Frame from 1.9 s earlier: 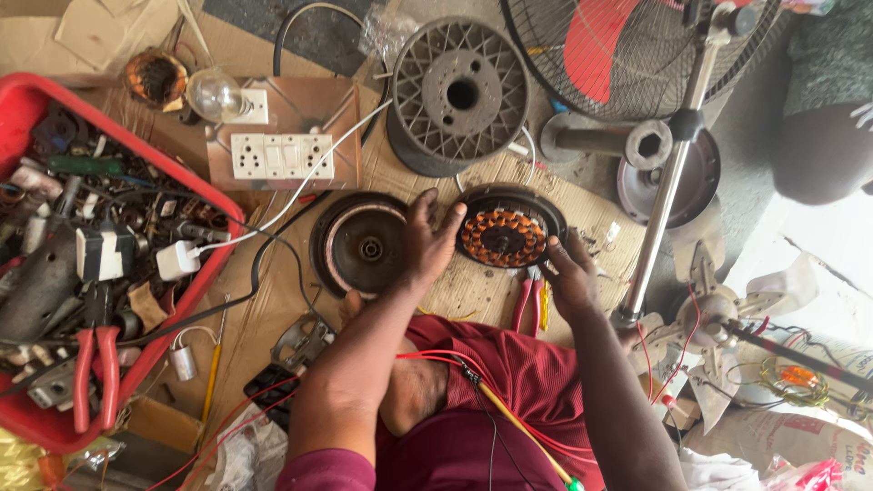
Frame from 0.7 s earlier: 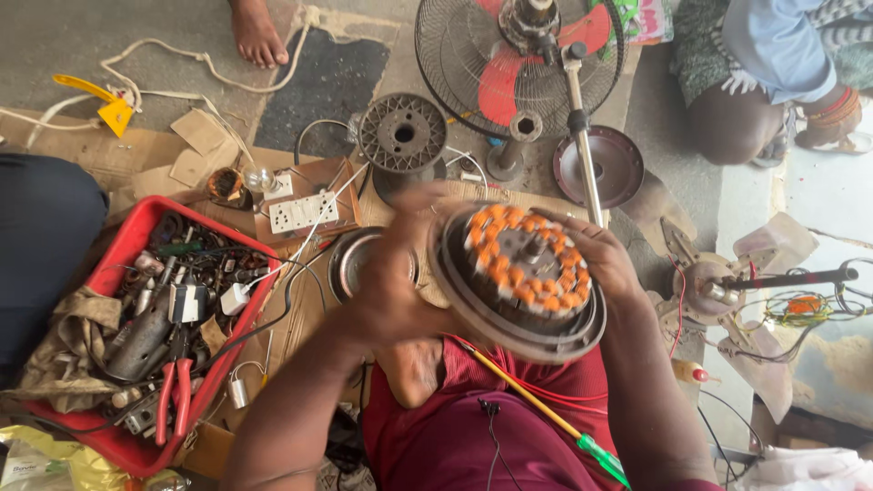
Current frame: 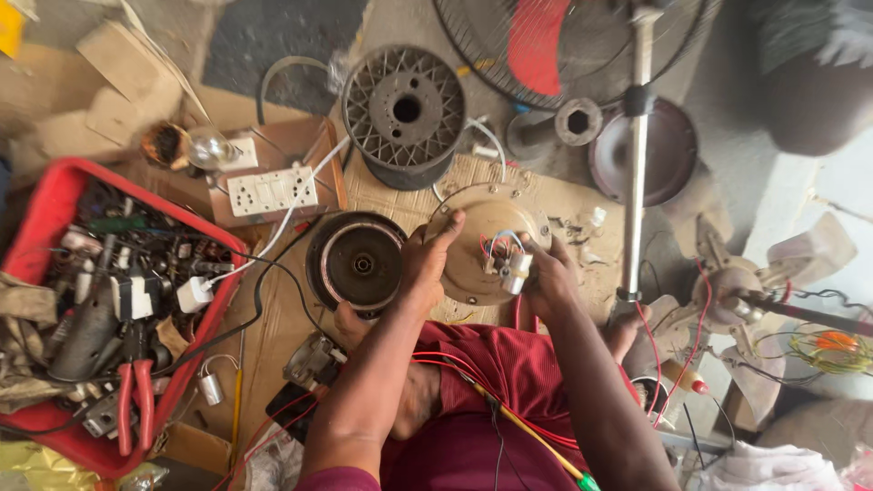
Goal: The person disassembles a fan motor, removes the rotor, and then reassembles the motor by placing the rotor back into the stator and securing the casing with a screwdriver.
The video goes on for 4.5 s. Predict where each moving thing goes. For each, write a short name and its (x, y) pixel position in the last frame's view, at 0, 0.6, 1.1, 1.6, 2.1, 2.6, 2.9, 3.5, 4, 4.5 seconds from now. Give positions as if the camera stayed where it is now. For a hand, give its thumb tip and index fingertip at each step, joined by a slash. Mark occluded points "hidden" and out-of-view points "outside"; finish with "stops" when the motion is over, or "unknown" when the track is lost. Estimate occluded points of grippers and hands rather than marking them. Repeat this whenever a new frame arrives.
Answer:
fan motor stator with copper coils and beige cover: (484, 245) (476, 229) (476, 232) (474, 235) (478, 230) (477, 231) (480, 228) (488, 248) (489, 245) (482, 271)
left hand: (458, 215)/(453, 219) (458, 219)/(424, 214) (457, 218)/(433, 209) (458, 220)/(432, 213) (459, 225)/(438, 223) (457, 219)/(436, 212) (453, 211)/(451, 198) (488, 246)/(488, 228) (490, 246)/(489, 228) (495, 287)/(445, 263)
right hand: (527, 243)/(531, 229) (510, 230)/(508, 220) (510, 235)/(515, 226) (505, 243)/(508, 233) (511, 243)/(516, 235) (513, 236)/(511, 227) (519, 245)/(501, 243) (489, 283)/(484, 277) (488, 283)/(487, 276) (510, 308)/(499, 305)

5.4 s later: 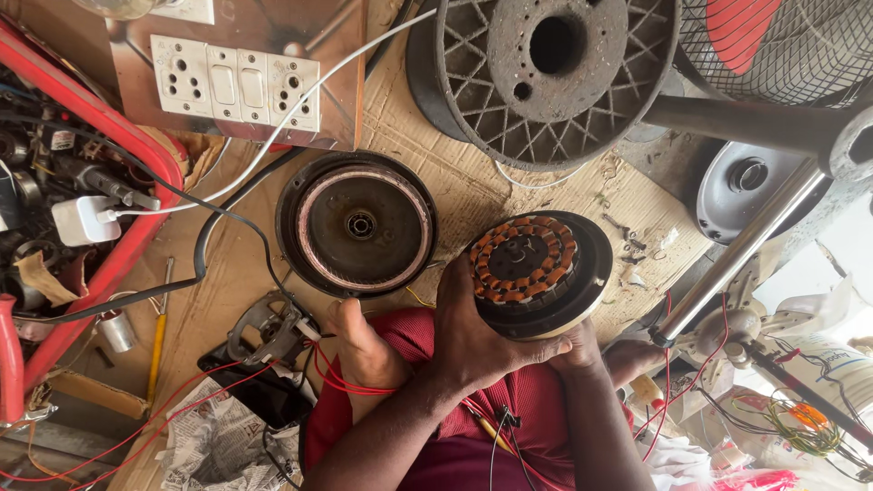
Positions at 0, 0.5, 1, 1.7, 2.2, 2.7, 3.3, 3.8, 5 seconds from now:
fan motor stator with copper coils and beige cover: (537, 271) (537, 268) (538, 267) (542, 267) (542, 270) (541, 270) (527, 269) (547, 324) (646, 465)
left hand: (561, 340)/(491, 248) (561, 338)/(460, 239) (565, 341)/(448, 234) (568, 348)/(453, 235) (567, 352)/(456, 235) (568, 353)/(461, 233) (494, 268)/(483, 256) (511, 348)/(503, 291) outside
right hand: (550, 311)/(538, 282) (565, 319)/(550, 296) (558, 323)/(550, 302) (542, 322)/(536, 310) (530, 332)/(525, 320) (543, 326)/(535, 309) (601, 273)/(571, 265) (613, 355)/(605, 300) (707, 389)/(670, 317)

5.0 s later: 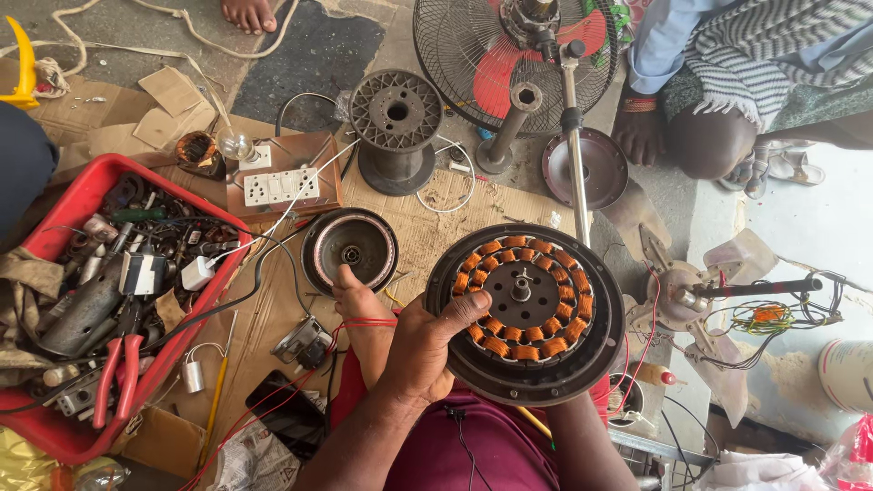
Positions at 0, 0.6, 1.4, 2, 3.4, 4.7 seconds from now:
fan motor stator with copper coils and beige cover: (525, 311) (526, 315) (524, 311) (510, 303) (324, 308) (336, 296)
left hand: (477, 299)/(486, 284) (471, 300)/(484, 282) (451, 302)/(477, 277) (440, 296)/(463, 275) (325, 310)/(327, 303) (307, 267)/(325, 300)
right hand: (573, 283)/(538, 263) (578, 289)/(542, 267) (577, 285)/(540, 263) (561, 273)/(522, 256) (321, 367)/(370, 276) (332, 335)/(381, 272)

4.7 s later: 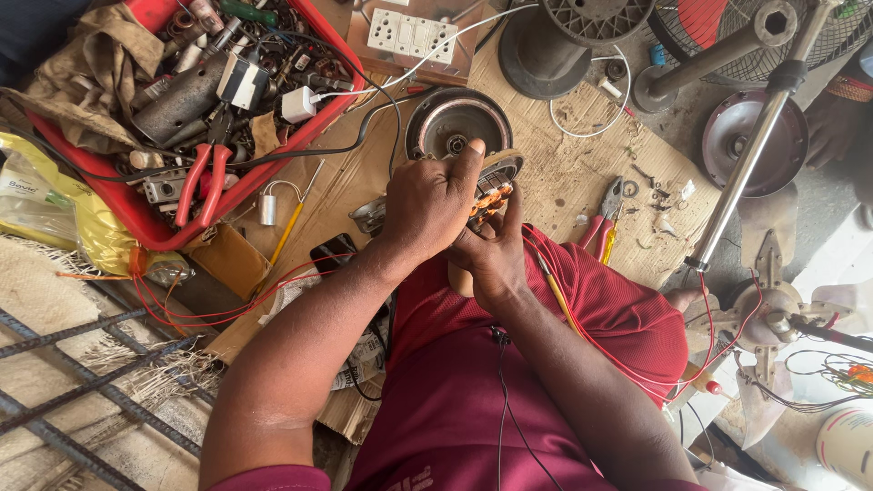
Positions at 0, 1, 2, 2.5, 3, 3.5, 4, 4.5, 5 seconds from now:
left hand: (478, 146)/(468, 191) (475, 145)/(465, 193) (476, 143)/(464, 194) (474, 142)/(462, 194) (473, 140)/(461, 193) (472, 140)/(463, 190) (466, 131)/(455, 179) (477, 139)/(461, 187) (483, 145)/(468, 189)
right hand: (452, 229)/(514, 184) (450, 226)/(510, 180) (452, 224)/(500, 179) (449, 223)/(501, 177) (450, 220)/(505, 177) (447, 220)/(501, 173) (432, 237)/(508, 177) (481, 220)/(466, 231) (481, 224)/(464, 240)

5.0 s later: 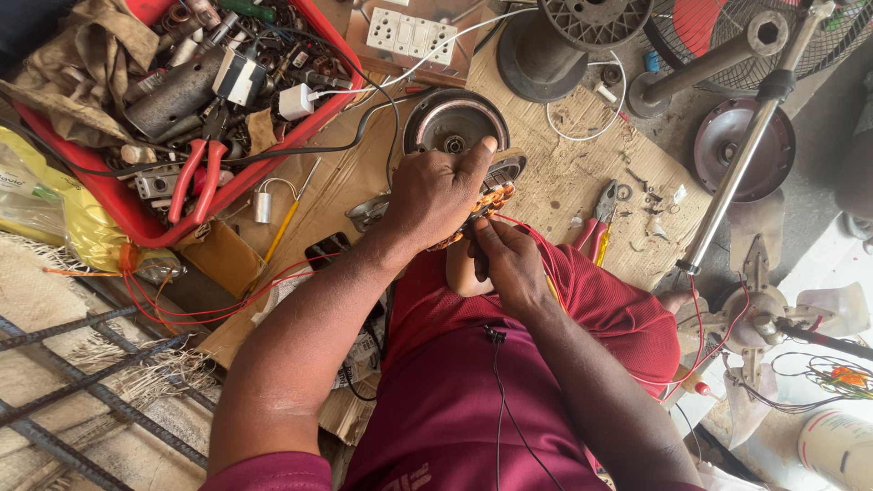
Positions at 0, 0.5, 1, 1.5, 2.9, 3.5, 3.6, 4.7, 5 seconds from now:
fan motor stator with copper coils and beige cover: (476, 192) (475, 193) (471, 188) (471, 188) (512, 239) (512, 236) (512, 237) (523, 235) (514, 238)
left hand: (490, 143)/(472, 188) (489, 144)/(471, 189) (501, 198)/(485, 178) (501, 194)/(487, 173) (510, 269)/(521, 220) (513, 267)/(525, 213) (513, 266)/(526, 212) (524, 252)/(550, 209) (508, 251)/(539, 211)
right hand: (483, 223)/(465, 238) (482, 222)/(466, 240) (476, 222)/(464, 242) (470, 223)/(470, 238) (503, 187)/(477, 144) (504, 176)/(477, 146) stops

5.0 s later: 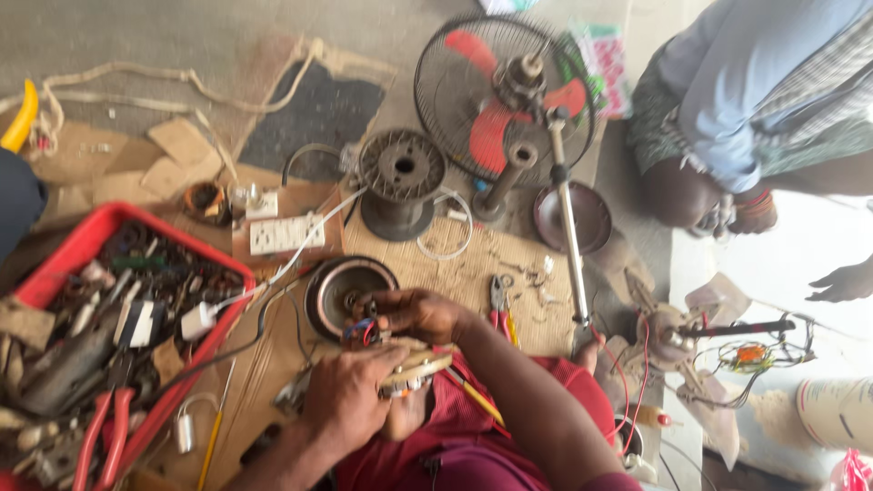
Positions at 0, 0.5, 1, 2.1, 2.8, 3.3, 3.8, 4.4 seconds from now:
fan motor stator with copper coils and beige cover: (406, 371) (406, 374) (405, 376) (408, 364) (398, 355) (397, 355) (395, 353) (381, 342)
left hand: (398, 387)/(409, 343) (387, 392)/(409, 349) (391, 391)/(410, 352) (403, 369)/(412, 341) (399, 398)/(398, 338) (396, 390)/(399, 336) (391, 366)/(398, 332) (355, 294)/(343, 291)
right hand: (382, 322)/(359, 306) (382, 325)/(359, 307) (385, 327)/(362, 309) (382, 319)/(364, 299) (374, 315)/(355, 296) (373, 314)/(353, 296) (371, 312)/(351, 297) (370, 303)/(365, 286)

